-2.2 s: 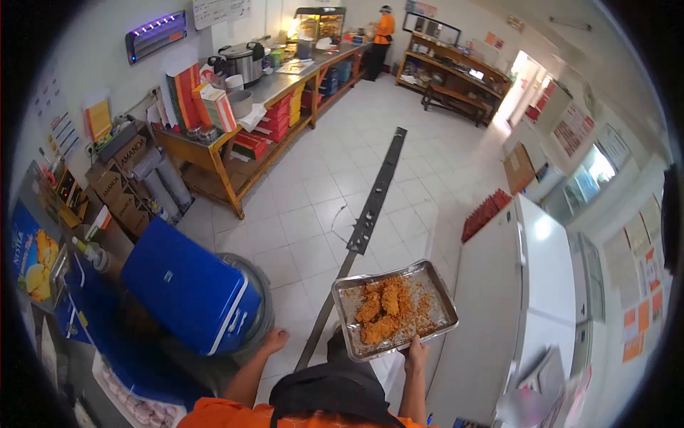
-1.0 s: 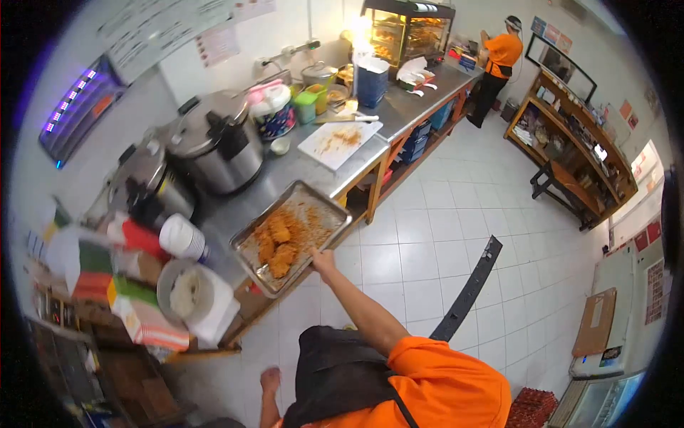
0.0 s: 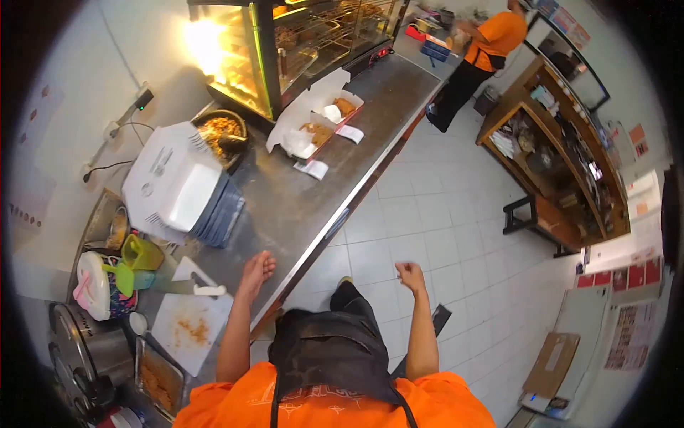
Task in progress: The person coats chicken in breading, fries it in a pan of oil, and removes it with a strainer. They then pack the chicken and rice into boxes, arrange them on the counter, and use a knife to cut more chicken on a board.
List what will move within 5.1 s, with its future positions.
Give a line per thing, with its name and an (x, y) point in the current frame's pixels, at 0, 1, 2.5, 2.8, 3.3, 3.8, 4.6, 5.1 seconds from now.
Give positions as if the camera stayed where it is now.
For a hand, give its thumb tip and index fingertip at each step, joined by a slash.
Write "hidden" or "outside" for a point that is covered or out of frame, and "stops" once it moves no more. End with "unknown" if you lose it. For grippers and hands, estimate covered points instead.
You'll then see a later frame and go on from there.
open box of chicken and rice with plastic bag: (307, 138) (318, 123) (391, 65) (389, 63) (388, 68) stops
open box of fried chicken and wrapped rice: (339, 108) (343, 108) (404, 59) stops
small white order slip: (312, 168) (312, 168) (312, 168) (312, 168) (375, 104) (388, 86) (394, 93) (394, 93)
left hand: (267, 254)/(272, 258) (306, 144)/(300, 148) (366, 6)/(362, 6) (369, 77)/(365, 83) (375, 93)/(374, 95) (396, 86)/(378, 87) outside outside
right hand: (396, 265)/(399, 269) (362, 95)/(359, 95) (380, 85)/(380, 86) (387, 67)/(388, 65) (386, 72)/(387, 73) (389, 81)/(391, 81) (373, 89)/(370, 87) (377, 118)/(378, 115)

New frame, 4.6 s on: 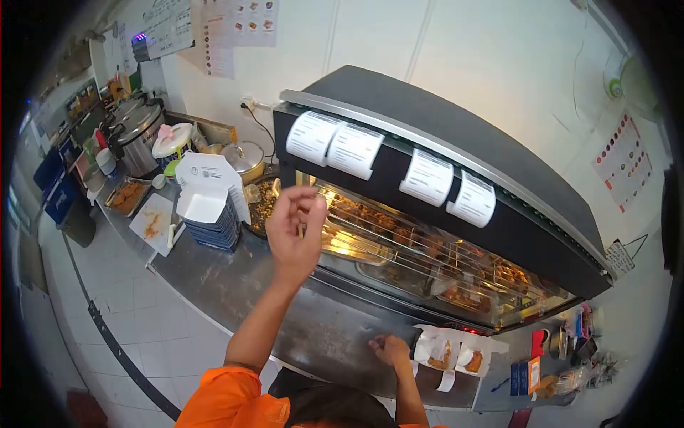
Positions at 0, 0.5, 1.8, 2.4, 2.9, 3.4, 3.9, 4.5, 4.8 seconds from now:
blue and white takeout box: (201, 203) (201, 203) (201, 203) (201, 204) (206, 206) (211, 261) (371, 336) (364, 335) (364, 335)
left hand: (326, 201)/(321, 193) (319, 182)/(315, 165) (278, 340)/(273, 319) (155, 293)/(160, 296) (191, 199)/(191, 199) (188, 203)/(187, 210) (187, 214)/(188, 217) (186, 217)/(184, 218) (183, 214)/(181, 216)
right hand: (373, 344)/(380, 340) (339, 359)/(353, 359) (280, 314)/(259, 320) (178, 192)/(187, 198) (182, 205)/(189, 203) (195, 258)/(204, 264) (343, 328)/(355, 328) (273, 290)/(277, 288) (244, 281)/(248, 278)

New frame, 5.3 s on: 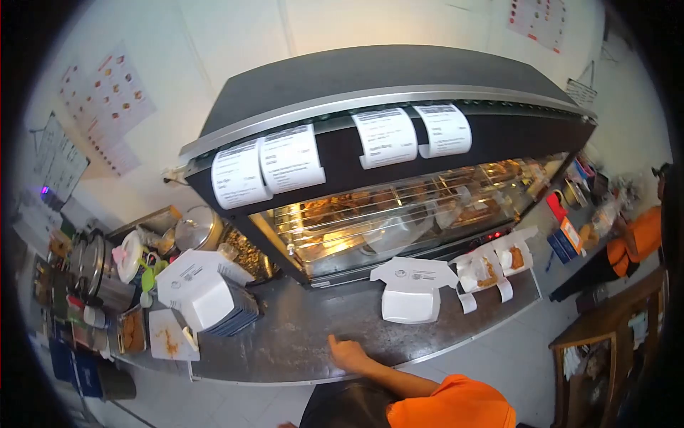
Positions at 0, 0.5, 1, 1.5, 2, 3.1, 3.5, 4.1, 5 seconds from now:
blue and white takeout box: (207, 302) (207, 302) (207, 302) (207, 302) (211, 303) (354, 315) (362, 307) (362, 309) (353, 310)
left hand: (280, 414)/(280, 417) (296, 417)/(297, 420) (294, 274)/(283, 245) (168, 333)/(174, 331) (178, 312)/(188, 311) (184, 314)/(191, 313) (208, 305)/(203, 300) (384, 187)/(386, 191) (162, 364)/(169, 363)
right hand: (337, 357)/(334, 345) (339, 358)/(340, 343) (342, 353)/(343, 348) (196, 341)/(200, 333) (181, 316)/(187, 310) (316, 320)/(321, 313) (340, 320)/(346, 314) (347, 330)/(350, 323) (159, 337)/(160, 330)

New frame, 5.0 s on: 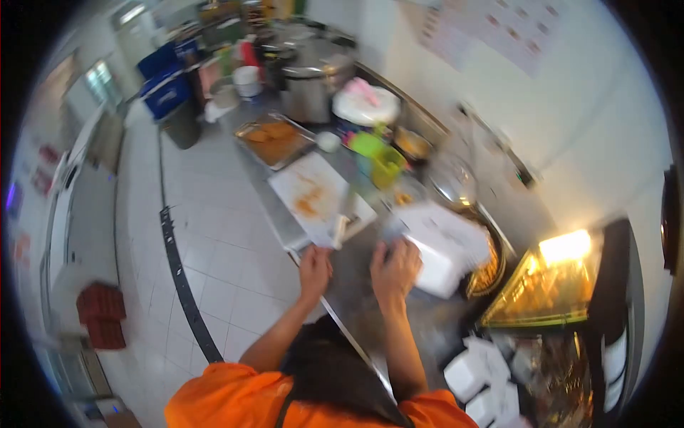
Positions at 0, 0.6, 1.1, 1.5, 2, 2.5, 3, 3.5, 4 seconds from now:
green and red takeout box with white interior: hidden (232, 30) (232, 30) (232, 29) (229, 25) (229, 9) (189, 95) (214, 221) (425, 341)
left hand: (323, 248)/(330, 254) (212, 127)/(214, 132) (211, 37)/(211, 38) (229, 23)/(230, 26) (229, 23)/(230, 25) (221, 4)/(227, 1) (183, 92)/(182, 94) (217, 197)/(227, 200) (418, 316)/(414, 314)
right hand: (382, 247)/(393, 245) (235, 172)/(240, 173) (206, 85)/(208, 85) (217, 34)/(219, 36) (224, 24)/(227, 28) (227, 28)/(228, 30) (172, 92)/(186, 93) (195, 232)/(208, 243) (240, 381)/(236, 381)

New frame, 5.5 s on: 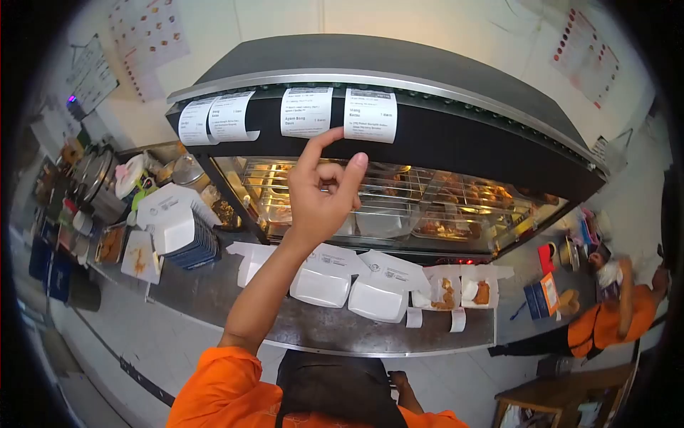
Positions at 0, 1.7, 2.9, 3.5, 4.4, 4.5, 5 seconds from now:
left hand: (359, 161)/(348, 147) (350, 308)/(340, 299) (300, 288)/(292, 285) (307, 287)/(296, 281) (460, 345)/(468, 326) (464, 329)/(469, 310) (439, 325)/(441, 305)
right hand: (391, 370)/(389, 372) (449, 316)/(451, 322) (393, 324)/(392, 320) (413, 331)/(410, 328) (452, 323)/(435, 309) (476, 330)/(467, 315) (487, 332)/(468, 311)

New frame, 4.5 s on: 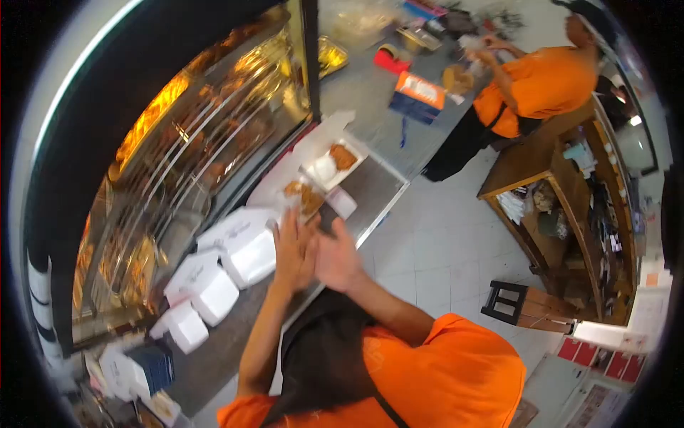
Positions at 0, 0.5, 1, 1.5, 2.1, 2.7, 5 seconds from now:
left hand: (314, 241)/(304, 214) (295, 254)/(281, 232) (265, 281)/(297, 265) (238, 298)/(210, 299) (198, 332)/(204, 353) (211, 392)/(214, 396) unknown
right hand: (338, 222)/(301, 226) (342, 220)/(297, 221) (309, 263)/(303, 247) (287, 253)/(272, 268) (281, 271)/(282, 274) (228, 356)/(231, 356) unknown

